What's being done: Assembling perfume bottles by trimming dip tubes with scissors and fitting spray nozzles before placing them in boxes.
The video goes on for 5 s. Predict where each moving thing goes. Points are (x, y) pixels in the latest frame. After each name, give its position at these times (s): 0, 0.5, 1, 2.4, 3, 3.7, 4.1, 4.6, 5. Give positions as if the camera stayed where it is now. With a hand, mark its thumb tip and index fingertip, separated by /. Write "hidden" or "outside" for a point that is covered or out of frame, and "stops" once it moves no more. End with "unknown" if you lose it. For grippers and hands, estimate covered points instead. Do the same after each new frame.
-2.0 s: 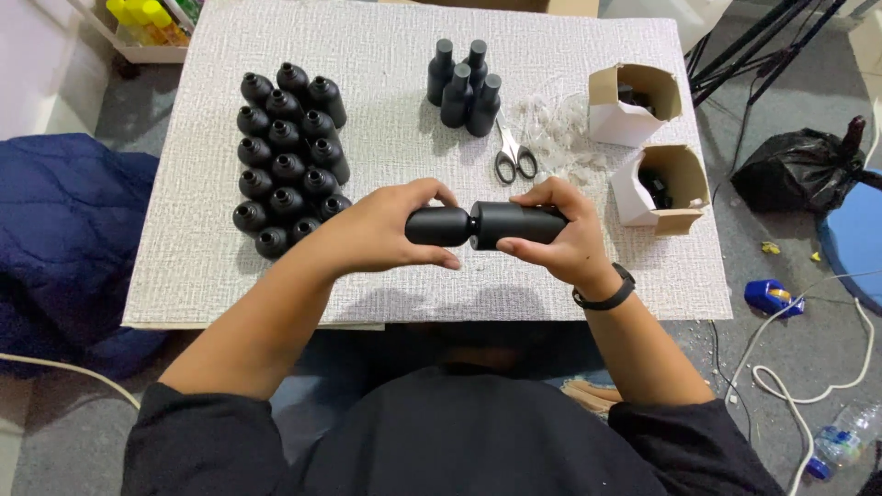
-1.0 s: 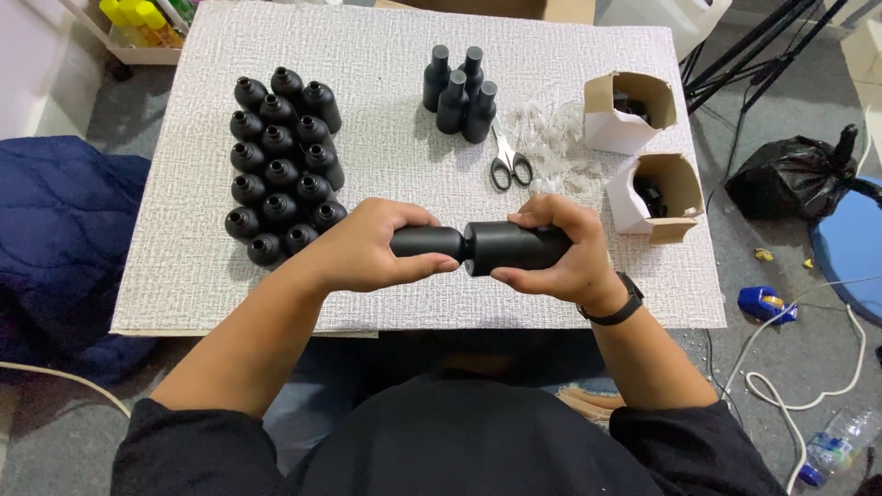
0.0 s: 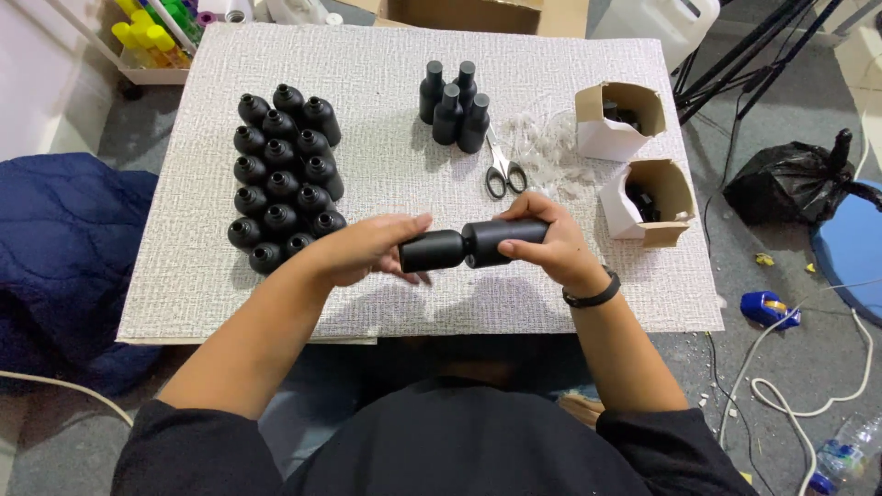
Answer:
matte black perfume bottle with spray pump: (431, 251) (438, 246) (433, 247) (424, 177) (422, 167) (439, 158) (437, 161) (441, 173) (440, 171)
black cylindrical crimping tool: (509, 241) (522, 232) (506, 241) (595, 236) stops
left hand: (434, 217)/(441, 248) (457, 239)/(439, 264) (454, 263)/(435, 248) (407, 146)/(434, 162) (417, 157)/(426, 153) (432, 154)/(430, 136) (418, 153)/(424, 140) (417, 154)/(424, 157) (419, 150)/(426, 158)
right hand: (494, 244)/(502, 221) (502, 248)/(516, 209) (495, 229)/(502, 223) (442, 171)/(453, 141) (436, 160)/(430, 139) (453, 154)/(454, 133) (444, 160)/(449, 133) (458, 164)/(448, 144) (454, 163)/(447, 143)

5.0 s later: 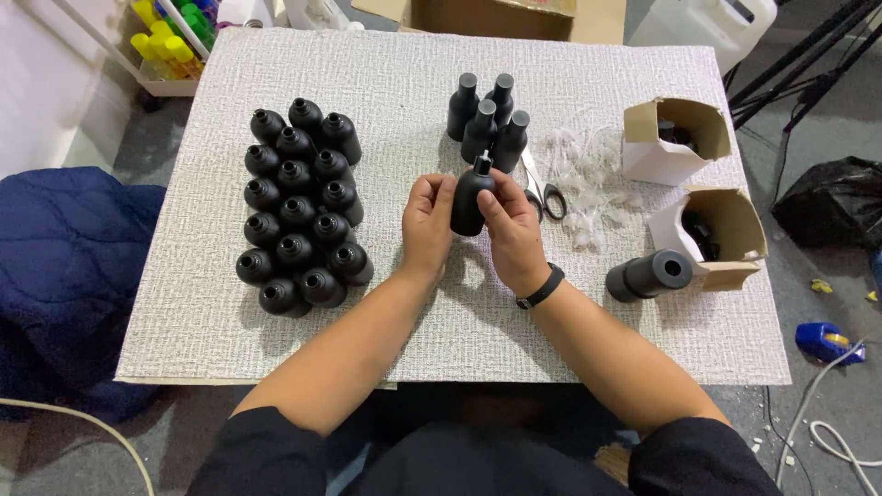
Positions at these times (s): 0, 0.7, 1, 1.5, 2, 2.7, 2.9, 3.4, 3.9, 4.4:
left hand: (448, 177)/(455, 185) (465, 179)/(461, 166) (481, 188)/(465, 165) (451, 179)/(456, 163) (472, 189)/(463, 167) (451, 174)/(461, 183) (468, 180)/(464, 182) (452, 175)/(472, 182) (447, 174)/(463, 185) (455, 174)/(472, 188)

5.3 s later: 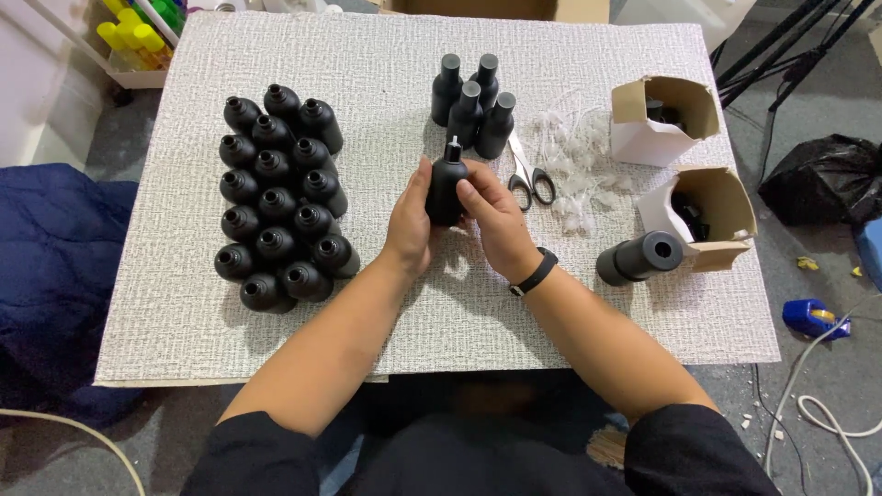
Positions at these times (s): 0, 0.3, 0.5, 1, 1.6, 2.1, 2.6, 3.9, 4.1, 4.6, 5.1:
matte black perfume bottle with spray pump: (446, 190) (458, 181) (469, 176) (475, 172) (453, 185) (453, 184) (460, 181) (454, 181) (461, 180) (430, 192) (475, 208)
left hand: (418, 156)/(455, 177) (435, 161)/(445, 170) (448, 162)/(452, 151) (454, 168)/(445, 150) (429, 163)/(432, 157) (423, 160)/(433, 148) (442, 170)/(449, 145) (437, 160)/(446, 143) (441, 165)/(455, 149) (438, 162)/(442, 165) (501, 226)/(483, 191)
right hand: (464, 180)/(449, 167) (463, 179)/(465, 156) (463, 173)/(477, 150) (461, 184)/(489, 147) (441, 203)/(455, 166) (473, 181)/(449, 171) (486, 166)/(454, 168) (473, 176)/(457, 164) (469, 177)/(470, 164) (420, 226)/(438, 163) (630, 170)/(639, 153)

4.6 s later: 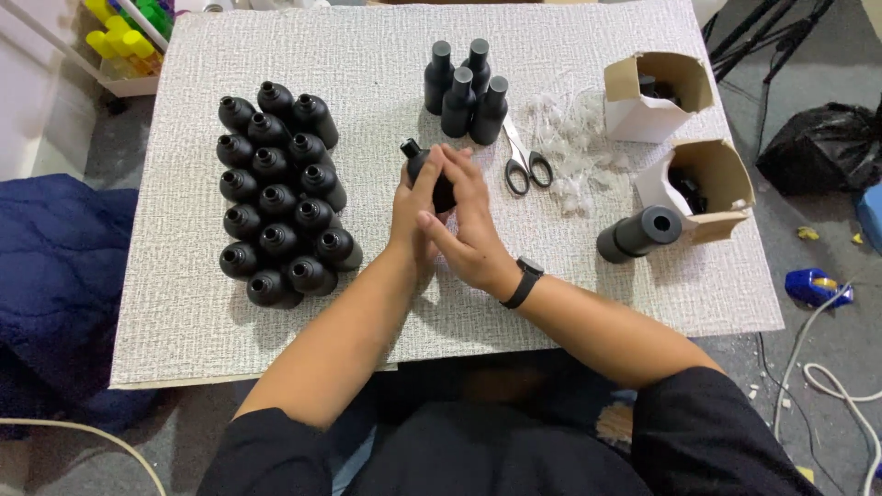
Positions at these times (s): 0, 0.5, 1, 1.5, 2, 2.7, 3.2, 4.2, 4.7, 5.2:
matte black perfume bottle with spray pump: (430, 180) (476, 195) (489, 202) (493, 200) (495, 197) (486, 206) (488, 206) (484, 199) stops
left hand: (436, 150)/(440, 154) (502, 210)/(482, 178) (509, 221)/(497, 188) (512, 222)/(498, 180) (486, 181)/(495, 175) (481, 178)/(493, 182) (484, 180)/(498, 184) (479, 170)/(494, 178) stops
right hand: (422, 214)/(436, 150) (628, 143)/(636, 126) (719, 165)/(716, 155) (681, 183)/(682, 194) (684, 185)/(676, 188) (692, 184)/(688, 194) (693, 188)/(687, 193) (703, 169)/(693, 161) (685, 172)/(678, 180) (696, 163)/(685, 163)

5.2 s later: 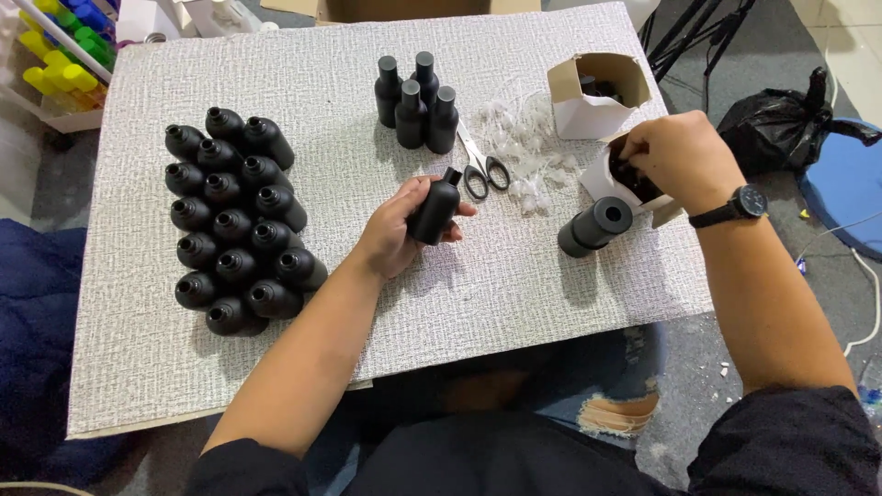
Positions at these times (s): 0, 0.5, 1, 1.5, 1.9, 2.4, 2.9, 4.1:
matte black perfume bottle with spray pump: (436, 208) (436, 208) (435, 208) (433, 208) (432, 209) (433, 210) (435, 209) (410, 189)
open white cardboard box of black parts: (630, 176) (630, 176) (630, 176) (630, 176) (630, 176) (630, 176) (634, 176) (587, 154)
left hand: (426, 182)/(445, 187) (427, 183)/(445, 188) (425, 182)/(443, 189) (421, 182)/(437, 186) (421, 182)/(437, 186) (424, 184)/(441, 187) (427, 182)/(444, 187) (430, 196)/(416, 170)
right hand: (640, 157)/(630, 158) (647, 161)/(638, 170) (652, 197)/(634, 178) (632, 166)/(634, 169) (638, 180)/(646, 182) (652, 178)/(639, 182) (651, 162)/(636, 154) (640, 117)/(630, 104)

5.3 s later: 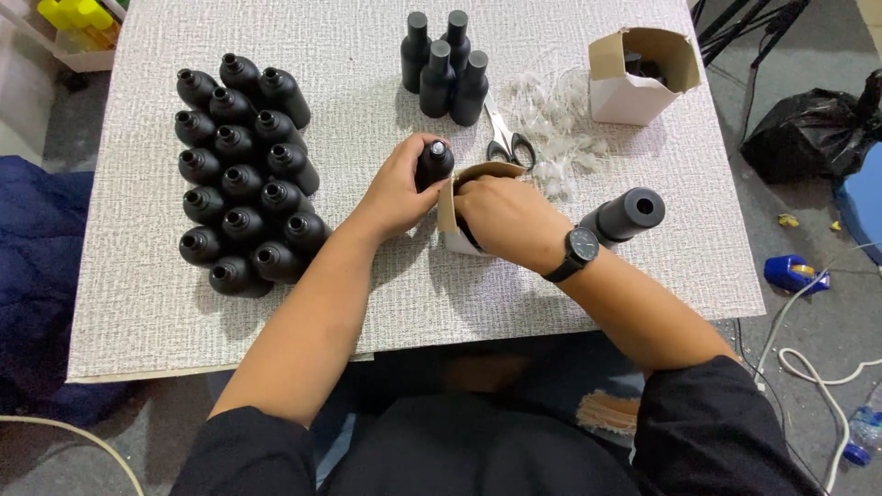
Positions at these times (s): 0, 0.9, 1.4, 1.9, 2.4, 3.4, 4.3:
matte black perfume bottle with spray pump: (433, 165) (420, 150) (411, 148) (417, 173) hidden hidden hidden
small black spray nozzle head: hidden hidden (470, 198) (479, 180) (477, 167) (465, 175) (469, 167)
small glossy black nozzle collar: hidden hidden (477, 200) (485, 188) (484, 173) (505, 174) (475, 167)
left hand: (449, 181)/(445, 144) (445, 166)/(431, 133) (420, 134)/(415, 119) (429, 177)/(432, 159) (490, 201)/(481, 149) (464, 186)/(456, 156) (462, 180)/(461, 156)
right hand: (471, 213)/(469, 221) (484, 213)/(475, 215) (483, 203)/(476, 187) (493, 187)/(483, 173) (494, 171)/(480, 169) (516, 154)/(494, 146) (470, 175)/(478, 141)

